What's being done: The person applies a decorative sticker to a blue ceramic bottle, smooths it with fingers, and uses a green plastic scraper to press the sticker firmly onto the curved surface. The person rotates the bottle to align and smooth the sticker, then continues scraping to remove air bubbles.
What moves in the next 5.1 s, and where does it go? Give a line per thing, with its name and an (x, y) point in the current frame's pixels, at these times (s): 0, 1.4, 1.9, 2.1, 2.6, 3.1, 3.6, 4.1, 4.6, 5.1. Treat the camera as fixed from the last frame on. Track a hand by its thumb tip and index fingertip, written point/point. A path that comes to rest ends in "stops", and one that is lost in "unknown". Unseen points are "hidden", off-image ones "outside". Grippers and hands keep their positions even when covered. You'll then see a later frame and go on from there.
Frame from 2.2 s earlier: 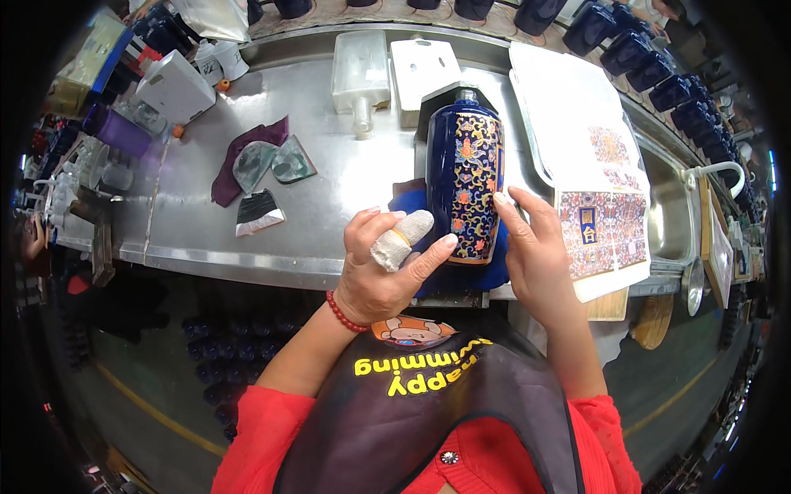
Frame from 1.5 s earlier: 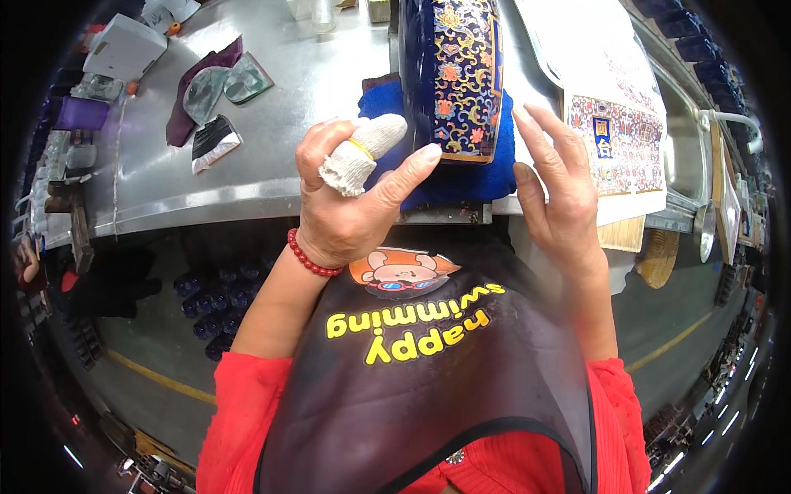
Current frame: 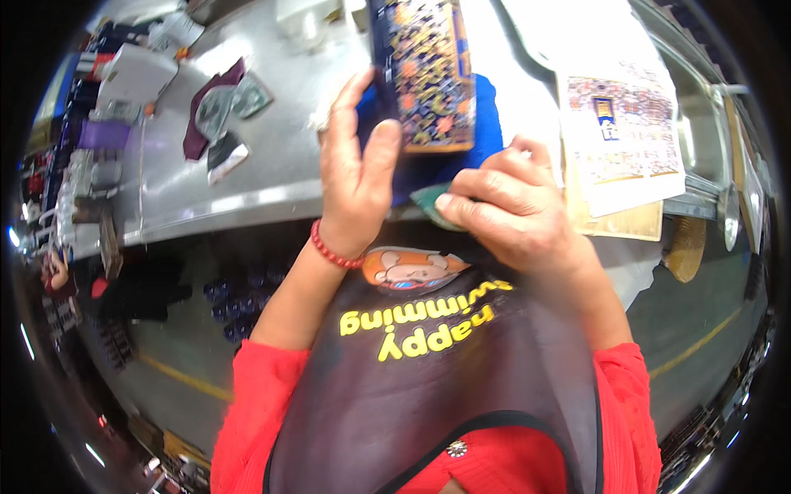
blue ceramic bottle: (423, 68) (380, 87) (378, 84) (375, 85) (364, 83) (348, 73) (266, 119) (251, 138) (275, 125) (279, 95)
green plastic scraper: (436, 205) hidden hidden hidden hidden (599, 128) stops
left hand: (394, 125)/(367, 75) (345, 147)/(323, 106) (336, 143)/(323, 101) (335, 145)/(321, 104) (308, 147)/(313, 100) (292, 153)/(299, 104) (246, 189)/(236, 170) (249, 196)/(233, 179) (279, 165)/(255, 152) (269, 167)/(242, 148)
right hand: (464, 219)/(453, 206) (637, 52)/(611, 30) (669, 71)/(663, 50) (684, 136)/(682, 137) (674, 106)/(670, 98) (654, 80)/(640, 57) (708, 111)/(701, 120) (707, 93)/(701, 94) (709, 106)/(708, 109) (708, 205)/(714, 206)

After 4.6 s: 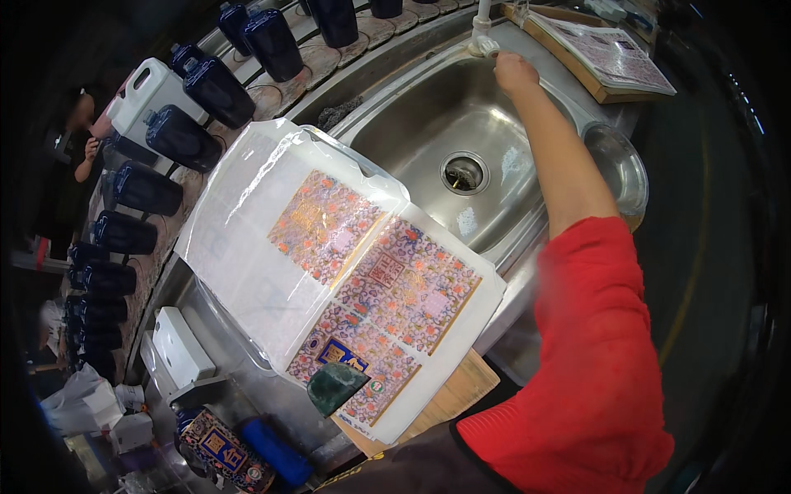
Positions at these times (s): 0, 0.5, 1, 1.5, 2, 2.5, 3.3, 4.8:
blue ceramic bottle: (224, 450) (212, 432) (219, 429) (215, 433) (215, 433) (217, 434) (217, 434) (223, 464)
small steel bowl: (617, 170) (615, 158) (508, 65) (467, 139) (508, 128) (544, 121) (520, 118) (616, 143)
left hand: (241, 474)/(228, 464) (238, 475)/(221, 464) (239, 474)/(229, 458) (237, 475)/(225, 459) (236, 478)/(226, 462) (239, 478)/(225, 463) (239, 477)/(226, 466) outside/(245, 489)
right hand: (496, 61)/(500, 62) (584, 178)/(592, 164) (517, 81)/(520, 65) (461, 111)/(455, 90) (510, 117)/(504, 99) (551, 67)/(539, 42) (544, 73)/(528, 51) (472, 166)/(459, 167)

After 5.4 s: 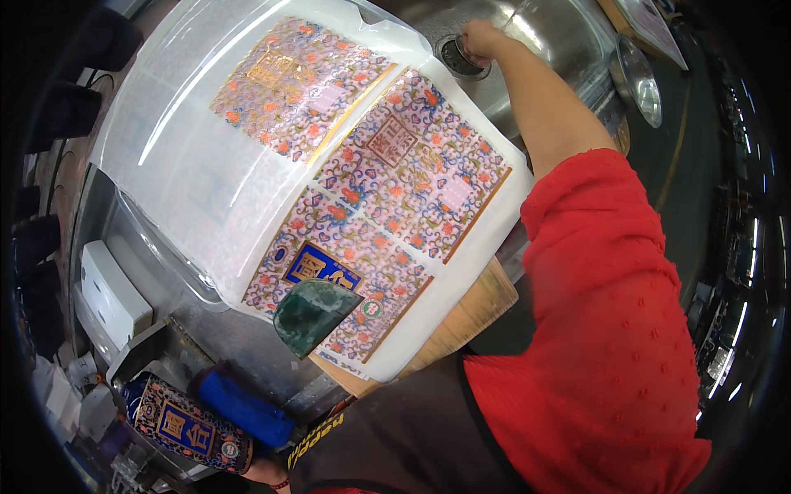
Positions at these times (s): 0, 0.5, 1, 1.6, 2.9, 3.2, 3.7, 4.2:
blue ceramic bottle: (187, 425) (190, 427) (189, 425) (189, 418) hidden hidden hidden (197, 401)
left hand: (231, 457)/(219, 451) (231, 454)/(219, 448) (232, 455)/(220, 449) (226, 446)/(213, 433) unknown
right hand: (471, 45)/(467, 48) (456, 49)/(455, 48) (457, 53)/(453, 52) (463, 63)/(459, 65) (474, 80)/(463, 80) (465, 67)/(460, 65) (468, 77)/(459, 75) (472, 80)/(462, 77)

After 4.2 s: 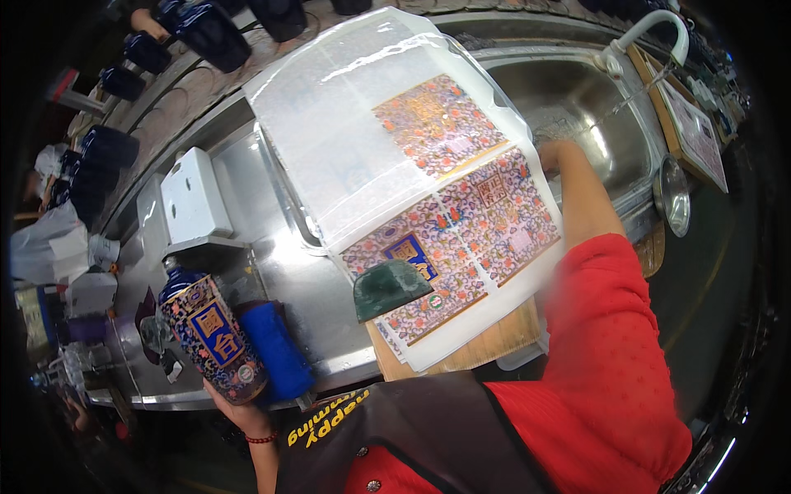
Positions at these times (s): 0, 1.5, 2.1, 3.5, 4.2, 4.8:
blue ceramic bottle: (211, 333) (216, 326) (210, 336) (224, 319) stops
green plastic scraper: (389, 288) (389, 288) (394, 288) (259, 406) (192, 365) (243, 392)
left hand: (224, 378)/(212, 358) (277, 373)/(204, 342) (267, 410)/(236, 350) (266, 378)/(210, 343) (270, 373)/(211, 331) (277, 370)/(203, 327)
right hand: (546, 172)/(539, 167) (658, 178)/(653, 171) (430, 284)/(413, 246) (303, 387)/(275, 391) (243, 356)/(211, 362) (292, 383)/(258, 386)

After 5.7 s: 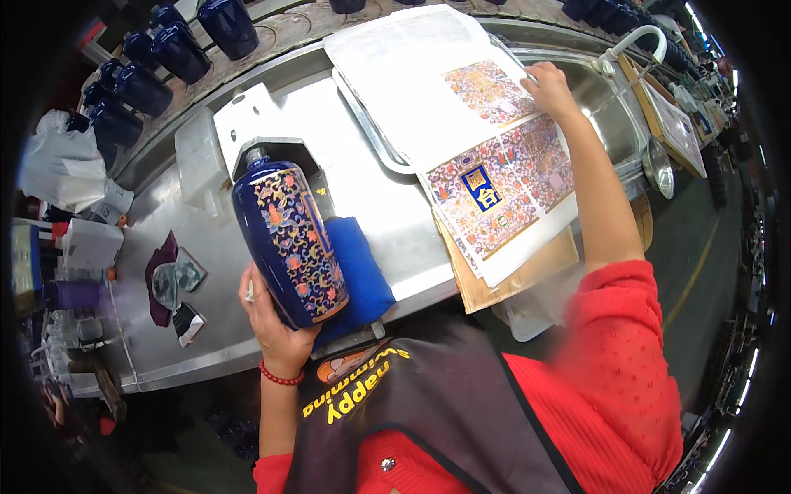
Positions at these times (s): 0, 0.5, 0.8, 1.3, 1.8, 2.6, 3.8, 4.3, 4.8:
floral decorative sticker: (489, 91) (489, 91) (489, 91) (489, 91) (480, 87) (481, 53) (235, 435) (269, 359) (266, 385)
left hand: (327, 305)/(257, 260) (315, 308)/(256, 268) (316, 310)/(257, 269) (313, 314)/(258, 271) (312, 313)/(254, 272) (329, 307)/(260, 264) (235, 372)/(257, 225) (300, 316)/(283, 258) (274, 321)/(257, 306)
right hand: (528, 80)/(523, 67) (521, 81)/(495, 74) (564, 83)/(555, 76) (520, 69)/(528, 59) (469, 68)/(473, 36) (490, 35)/(502, 35) (314, 268)/(352, 228) (322, 261)/(321, 254) (333, 273)/(323, 274)

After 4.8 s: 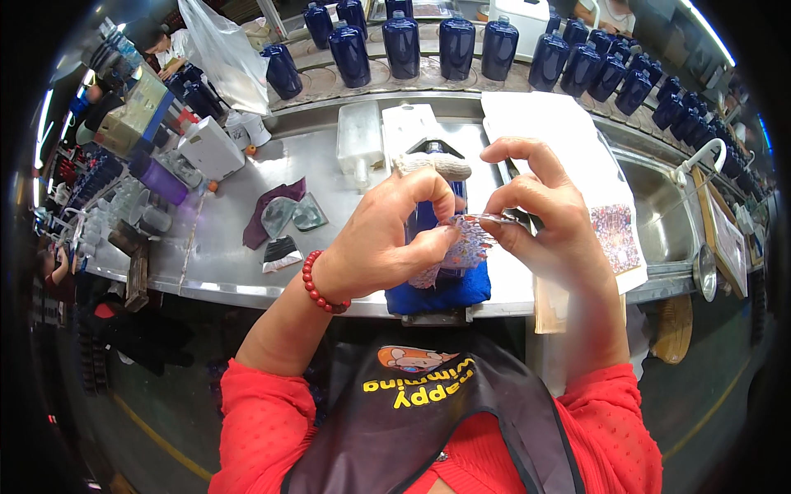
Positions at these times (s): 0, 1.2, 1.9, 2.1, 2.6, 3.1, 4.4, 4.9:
floral decorative sticker: (460, 245) (465, 296) (440, 245) (438, 230) stops
left hand: (451, 231)/(442, 218) (412, 329)/(396, 304) (404, 203)/(404, 205) (407, 175)/(405, 182) (402, 170)/(400, 172) (434, 245)/(417, 186) (429, 246)/(408, 175) (428, 248)/(406, 177)
right hand: (492, 226)/(497, 214) (523, 277)/(536, 275) (477, 197)/(484, 196) (473, 181)/(478, 187) (475, 169)/(477, 169) (454, 239)/(459, 186) (458, 241)/(467, 178) unknown

